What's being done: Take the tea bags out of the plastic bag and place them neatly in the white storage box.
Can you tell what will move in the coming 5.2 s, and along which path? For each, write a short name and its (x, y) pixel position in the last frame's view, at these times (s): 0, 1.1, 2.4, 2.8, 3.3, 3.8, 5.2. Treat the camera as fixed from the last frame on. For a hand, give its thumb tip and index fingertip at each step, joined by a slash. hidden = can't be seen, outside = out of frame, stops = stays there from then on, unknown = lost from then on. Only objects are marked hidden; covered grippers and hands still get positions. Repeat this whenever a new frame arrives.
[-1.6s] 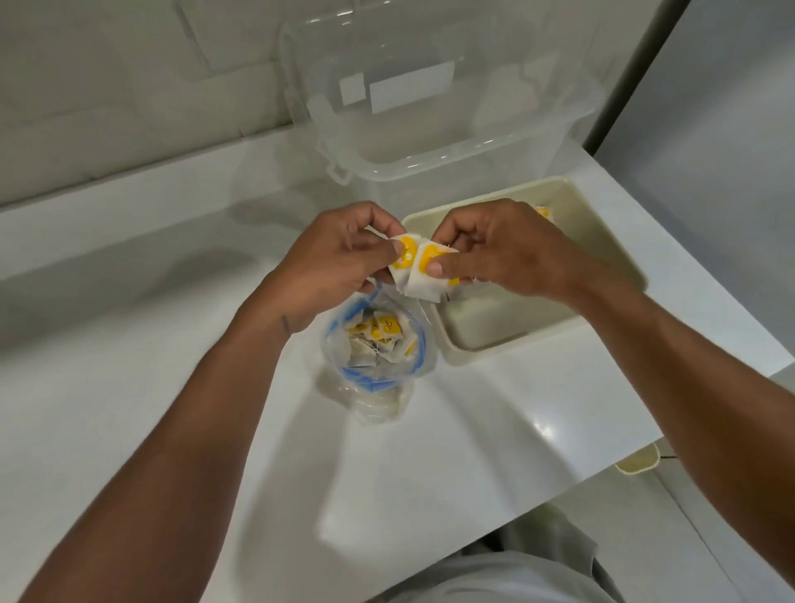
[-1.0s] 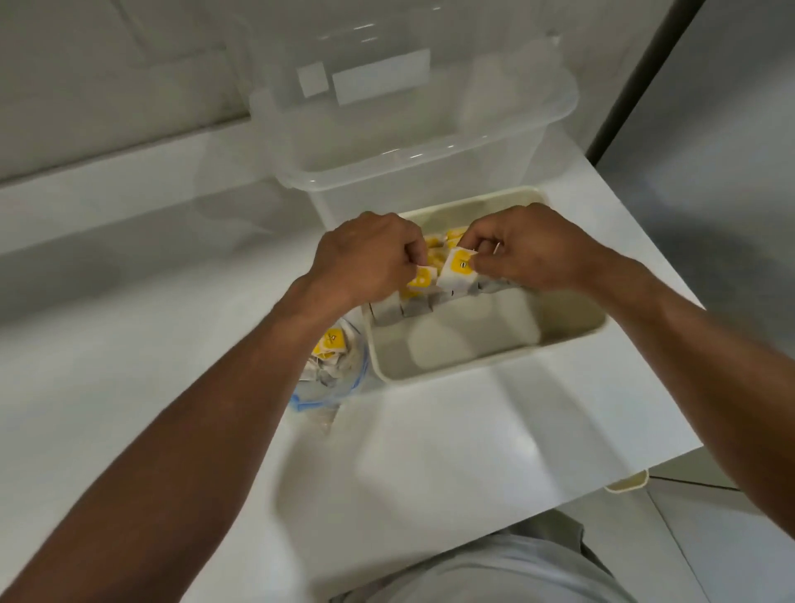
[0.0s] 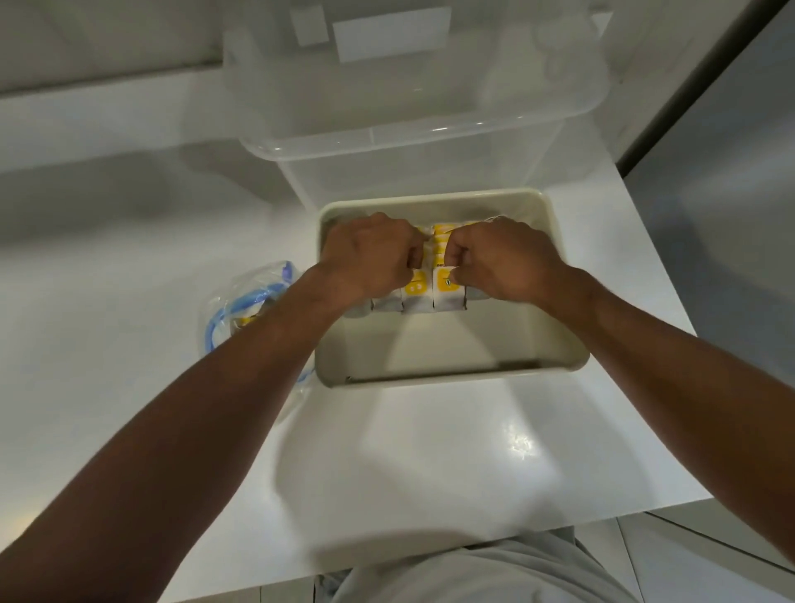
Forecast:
white tea bag with yellow tag: (416, 290) (422, 288) (441, 281) stops
white tea bag with yellow tag: hidden hidden hidden hidden hidden (212, 316) (201, 280)
white tea bag with yellow tag: hidden hidden hidden hidden hidden (256, 322) (180, 317)
left hand: (407, 260)/(414, 260) (424, 292)/(403, 267) (243, 319)/(251, 294) (244, 321)/(243, 308) (222, 290)/(229, 290) (217, 311)/(214, 290) (210, 267)/(213, 268)
right hand: (450, 272)/(452, 266) (444, 292)/(446, 287) (276, 310)/(282, 300) (248, 312)/(252, 297) (261, 301)/(276, 297) (258, 312)/(267, 301) (196, 313)/(196, 299)

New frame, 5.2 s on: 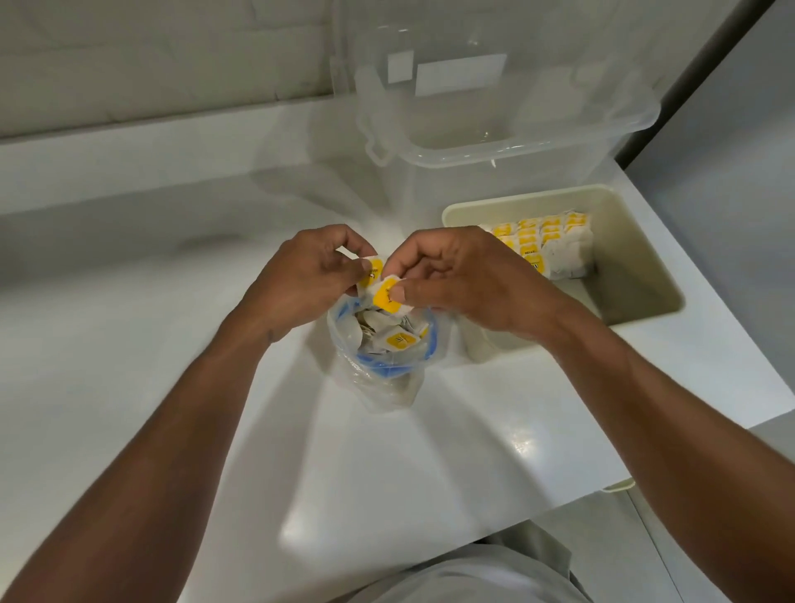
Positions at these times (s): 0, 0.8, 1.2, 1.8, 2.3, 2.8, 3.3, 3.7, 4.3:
white tea bag with yellow tag: (371, 272) (489, 219) (557, 210) (584, 282) (565, 265) (567, 274) (570, 265) (561, 267) (561, 267)
white tea bag with yellow tag: (390, 296) (523, 242) (592, 221) (614, 279) (593, 263) (590, 270) (584, 266) stops
left hand: (375, 261)/(377, 262) (483, 208)/(487, 204) (547, 209)/(554, 200) (578, 276)/(583, 267) (557, 249)/(556, 243) (574, 269)/(557, 261) (577, 267)/(558, 258) (568, 236)/(561, 223) (483, 228)/(473, 212)
right hand: (394, 294)/(392, 282) (530, 233)/(527, 224) (592, 217)/(597, 204) (612, 264)/(609, 262) (588, 231)/(585, 243) (617, 255)/(621, 270) (590, 254)/(585, 252) (575, 219)/(578, 218) (505, 225)/(517, 223)

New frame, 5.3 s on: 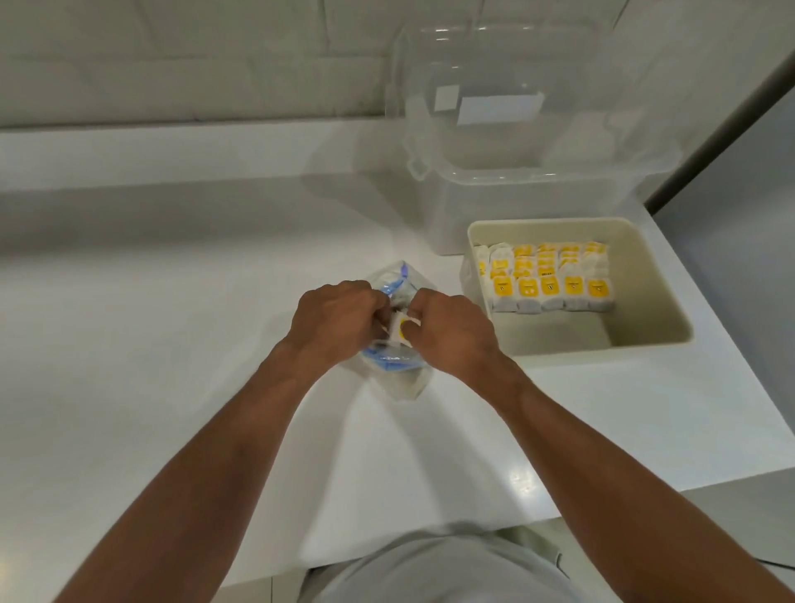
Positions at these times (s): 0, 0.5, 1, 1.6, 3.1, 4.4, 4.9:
white tea bag with dangling yellow tag: hidden hidden (381, 326) (402, 323) (392, 275) (534, 219) (575, 242)
white tea bag with yellow tag: (404, 328) (406, 323) (411, 346) (418, 349) (418, 337) (558, 238) (593, 258)
left hand: (386, 321)/(386, 312) (376, 314)/(373, 319) (392, 327)/(386, 306) (393, 318)/(388, 320) (382, 271)/(403, 256) (537, 211)/(553, 186) (577, 240)/(587, 218)
right hand: (404, 315)/(414, 310) (415, 316)/(413, 306) (411, 341)/(411, 340) (417, 350)/(414, 349) (417, 322)/(412, 322) (566, 218)/(561, 213) (601, 244)/(599, 241)

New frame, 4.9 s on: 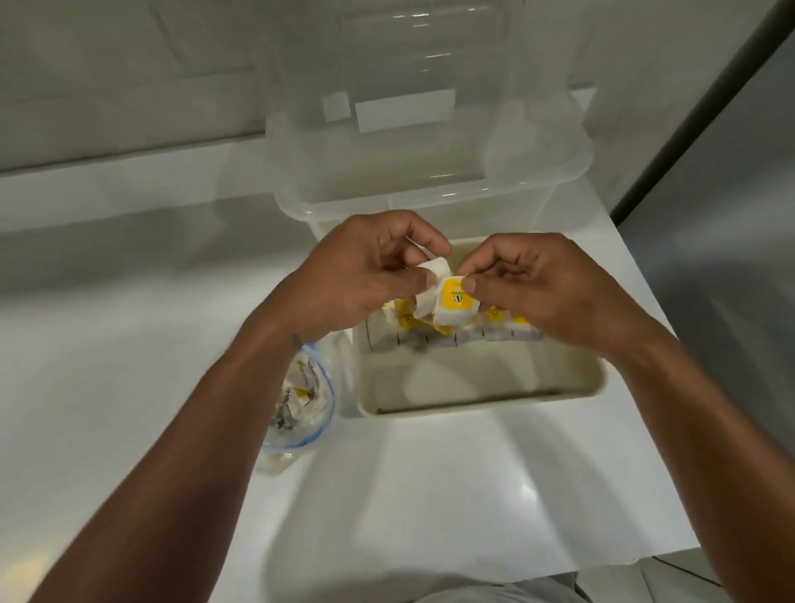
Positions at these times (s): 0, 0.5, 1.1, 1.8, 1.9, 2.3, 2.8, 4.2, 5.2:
white tea bag with dangling yellow tag: (429, 285) (402, 358) (384, 341) (385, 342) (387, 347) (387, 350) (385, 345) (380, 333) hidden
white tea bag with yellow tag: (456, 301) (422, 377) (411, 332) (413, 341) (412, 341) (410, 340) (408, 335) (409, 328) hidden
left hand: (430, 282)/(442, 254) (398, 338)/(406, 332) (388, 289)/(382, 301) (389, 287)/(388, 292) (395, 299)/(391, 303) (391, 310)/(384, 311) (393, 318)/(387, 298) (379, 303)/(383, 294) (317, 344)/(325, 326)
right hand: (465, 283)/(461, 281) (428, 361)/(430, 359) (425, 311)/(418, 300) (422, 314)/(422, 295) (416, 323)/(421, 311) (425, 327)/(416, 319) (424, 333)/(422, 313) (408, 315)/(416, 300) (344, 337)/(347, 337)

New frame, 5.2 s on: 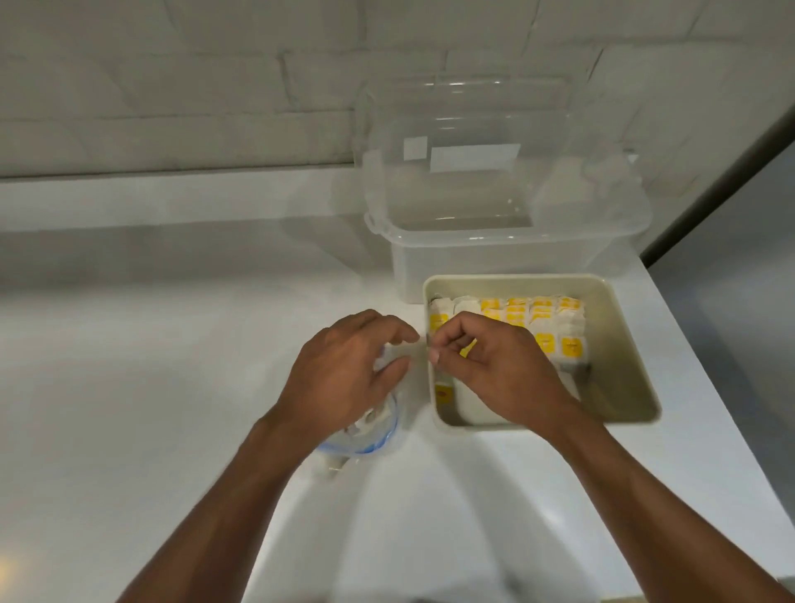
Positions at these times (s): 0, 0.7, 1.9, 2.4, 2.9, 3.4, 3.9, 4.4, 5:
white tea bag with yellow tag: hidden hidden hidden hidden (336, 407) (321, 402) (322, 399) (317, 401) (310, 396)
white tea bag with yellow tag: hidden hidden (346, 411) (354, 431) (368, 431) (351, 421) (357, 406) (349, 409) (358, 406)
left hand: (403, 358)/(411, 342) (320, 452)/(320, 412) (325, 391)/(340, 381) (335, 416)/(333, 392) (336, 405)/(335, 395) (316, 374)/(317, 379) (327, 377)/(321, 384) (326, 388)/(325, 376) (323, 388)/(322, 387)
right hand: (432, 353)/(437, 353) (343, 441)/(354, 403) (342, 409)/(339, 410) (357, 428)/(349, 425) (358, 436)/(359, 411) (354, 413)/(350, 413) (363, 391)/(359, 394) (344, 402)/(344, 407) (367, 392)/(366, 395)

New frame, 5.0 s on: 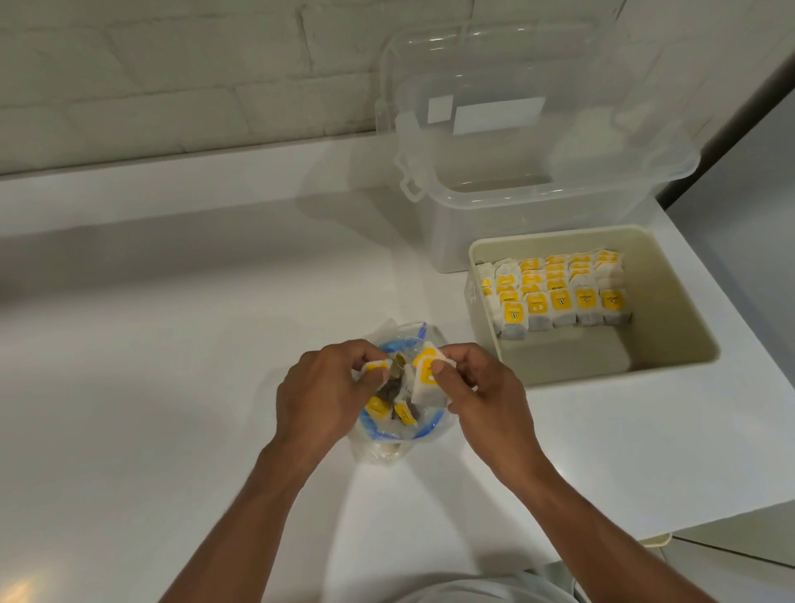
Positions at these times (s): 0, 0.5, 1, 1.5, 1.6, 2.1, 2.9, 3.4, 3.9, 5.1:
white tea bag with yellow tag: (376, 372) (394, 370) (384, 361) (417, 352) (451, 331) (560, 311) (547, 319) (543, 315) (539, 314) (554, 315)
white tea bag with yellow tag: (430, 375) (430, 369) (411, 375) (455, 343) (496, 312) (578, 305) (571, 314) (563, 312) hidden (571, 312)
left hand: (387, 362)/(385, 361) (410, 365)/(406, 358) (396, 360)/(395, 362) (420, 341)/(427, 339) (448, 319)/(456, 317) (547, 296)/(553, 294) (550, 314)/(536, 282) (542, 308)/(528, 288) (500, 292)/(497, 290) (573, 311)/(551, 293)
right hand: (436, 361)/(436, 363) (433, 346)/(433, 346) (409, 358)/(415, 359) (459, 326)/(461, 326) (499, 299)/(507, 302) (580, 299)/(585, 296) (569, 323)/(587, 301) (560, 325)/(567, 308) (537, 324)/(542, 307) (564, 318)/(584, 311)

